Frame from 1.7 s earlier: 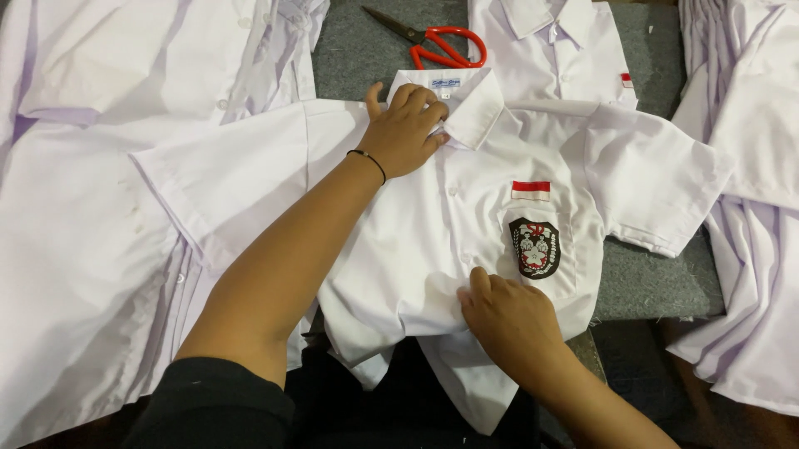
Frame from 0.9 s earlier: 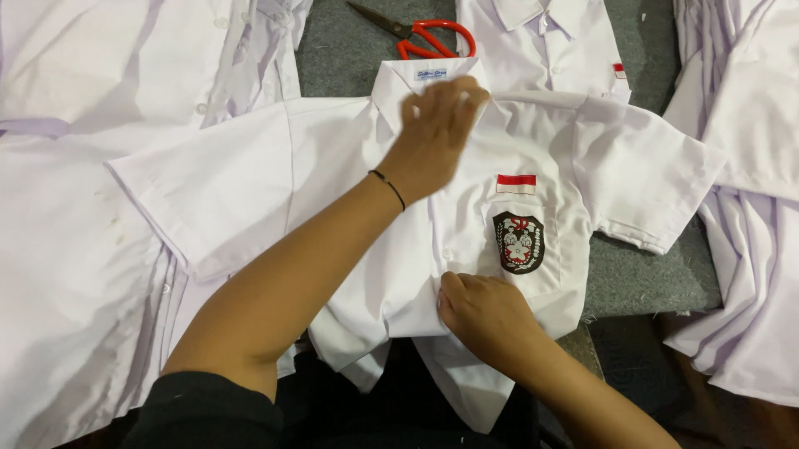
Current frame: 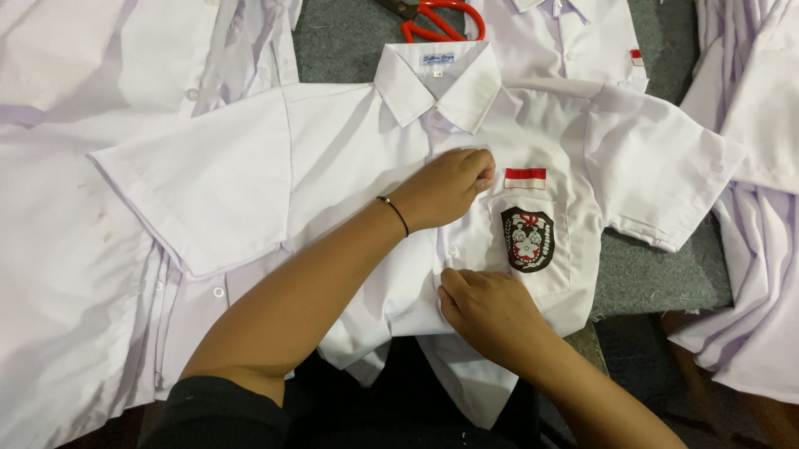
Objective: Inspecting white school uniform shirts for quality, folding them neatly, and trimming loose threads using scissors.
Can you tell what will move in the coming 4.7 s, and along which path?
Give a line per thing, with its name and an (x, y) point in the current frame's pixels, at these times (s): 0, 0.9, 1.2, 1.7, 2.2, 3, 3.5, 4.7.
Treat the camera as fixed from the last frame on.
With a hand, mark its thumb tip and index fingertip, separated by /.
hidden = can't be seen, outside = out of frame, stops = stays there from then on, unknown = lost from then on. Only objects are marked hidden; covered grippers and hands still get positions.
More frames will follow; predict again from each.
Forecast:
white short-sleeved uniform shirt with flag patch and black crest: (447, 227) (447, 233) (448, 234) (445, 235) (445, 206) (440, 200) stops
left hand: (484, 184)/(481, 188) (497, 200)/(489, 194) (496, 195)/(486, 194) (497, 200)/(488, 197) (479, 298)/(493, 276) (454, 300)/(456, 294) (458, 299)/(457, 294) (499, 273)/(496, 268)
right hand: (445, 292)/(461, 299) (445, 290)/(454, 296) (445, 290)/(455, 296) (465, 294)/(471, 287) (521, 259)/(528, 196) (551, 263)/(588, 278) (549, 266)/(582, 282) (559, 226)/(568, 237)

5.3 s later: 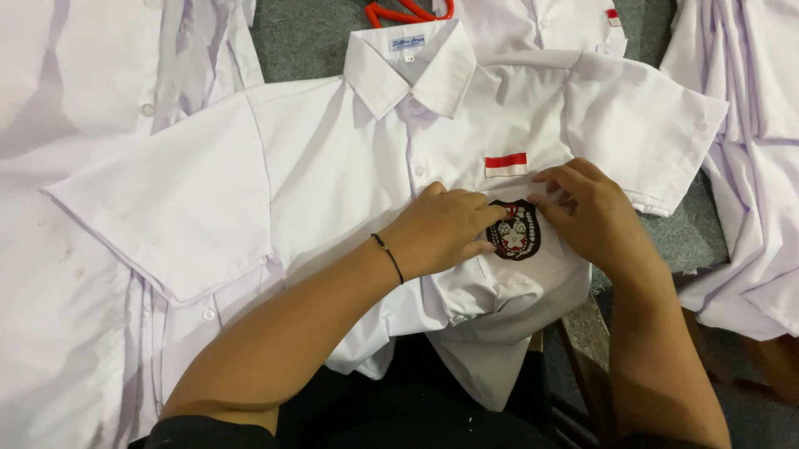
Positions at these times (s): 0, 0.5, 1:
white short-sleeved uniform shirt with flag patch and black crest: (422, 190) (419, 195) (422, 210)
left hand: (492, 249)/(504, 215) (490, 249)/(499, 226) (349, 116)/(323, 79)
right hand: (536, 196)/(534, 181) (495, 178)/(492, 163) (534, 96)/(534, 65)

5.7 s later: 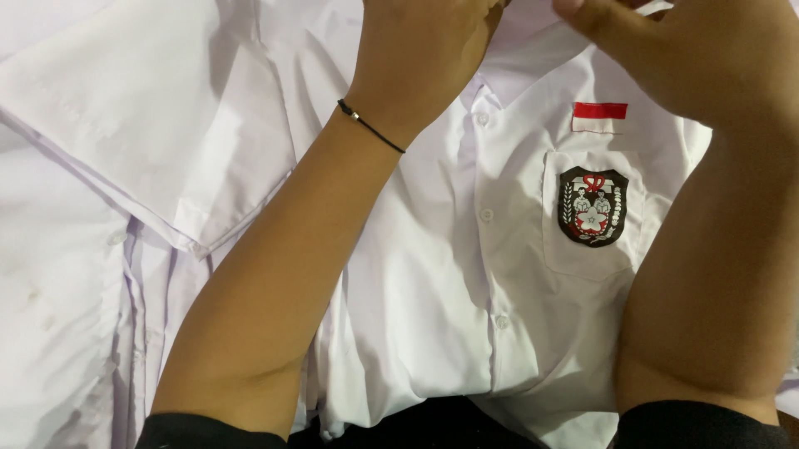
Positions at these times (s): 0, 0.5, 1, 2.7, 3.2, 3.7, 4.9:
left hand: outside/(518, 16) outside/(546, 25) outside/(547, 21) unknown
right hand: (554, 11)/(581, 18) (535, 68)/(578, 32) (538, 59)/(559, 9) (537, 16)/outside unknown

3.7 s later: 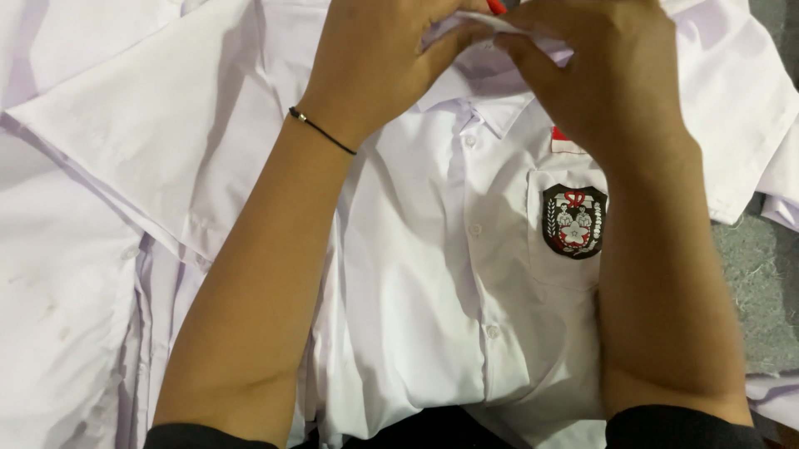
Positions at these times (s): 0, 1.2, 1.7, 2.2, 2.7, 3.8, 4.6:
white short-sleeved uniform shirt with flag patch and black crest: (474, 237) (474, 240) (474, 241) (474, 242) (473, 229) (464, 319) (465, 402)
right hand: (502, 43)/(506, 17) (566, 44)/(566, 39) (519, 42)/(509, 23) outside (517, 46)/outside (445, 371)/(440, 340) outside

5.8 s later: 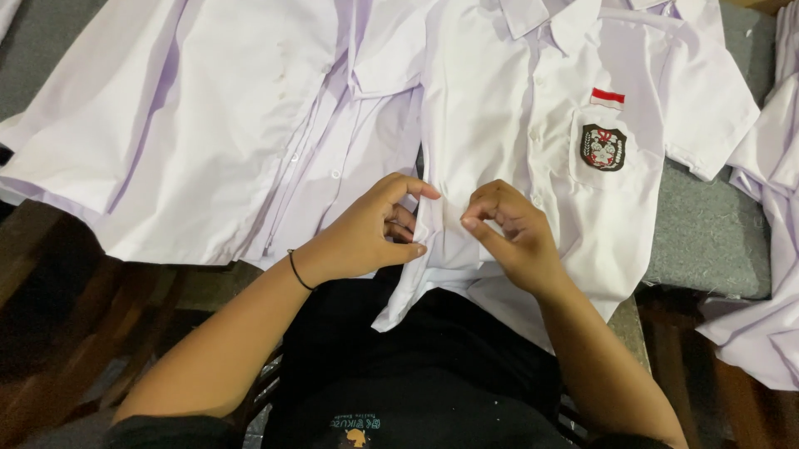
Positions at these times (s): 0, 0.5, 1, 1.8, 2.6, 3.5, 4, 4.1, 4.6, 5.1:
left hand: (422, 252)/(432, 194) (437, 250)/(431, 209) (410, 240)/(406, 232) (424, 214)/(420, 205) (430, 215)/(422, 209) (370, 174)/(369, 176) (413, 255)/(408, 243) (415, 251)/(409, 245) (410, 241)/(400, 249) (439, 229)/(439, 210)
right hand: (472, 214)/(472, 214) (439, 214)/(450, 207) (446, 212)/(448, 218) (442, 214)/(442, 219) (442, 215)/(440, 223) (446, 215)/(447, 225) (445, 217)/(448, 225) (446, 218)/(447, 225) (447, 218)/(448, 225) (475, 185)/(470, 189)

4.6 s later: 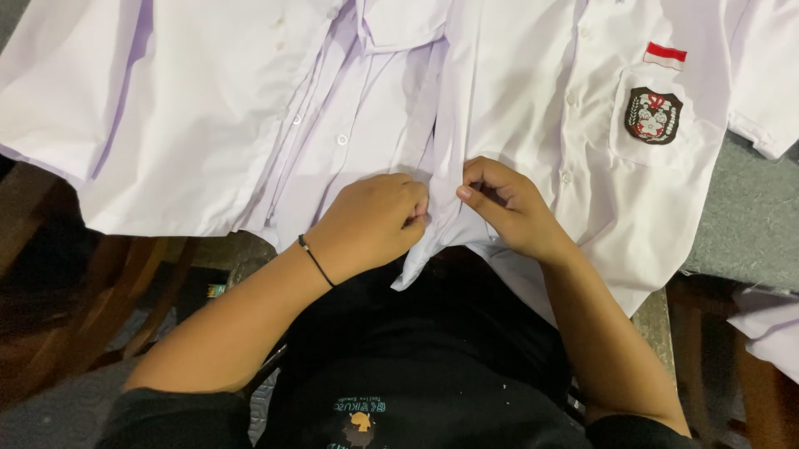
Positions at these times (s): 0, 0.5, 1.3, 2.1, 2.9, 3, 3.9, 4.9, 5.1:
white short-sleeved uniform shirt with flag patch and black crest: (569, 127) (573, 125) (583, 119) (579, 114) (591, 121) (590, 119) (581, 123) (589, 120) (586, 118)
left hand: (419, 217)/(408, 225) (451, 206)/(453, 185) (483, 144)/(479, 146) (381, 88)/(386, 69) (456, 220)/(462, 188) (459, 212)/(465, 177) (512, 224)/(527, 200) (418, 102)/(407, 86) (438, 179)/(425, 121)
right hand: (462, 192)/(463, 200) (497, 156)/(491, 160) (540, 124)/(533, 131) (536, 129)/(533, 135) (537, 127)/(531, 133) (534, 135)/(529, 141) (496, 216)/(492, 202) (410, 337)/(384, 316) (427, 326)/(403, 301)

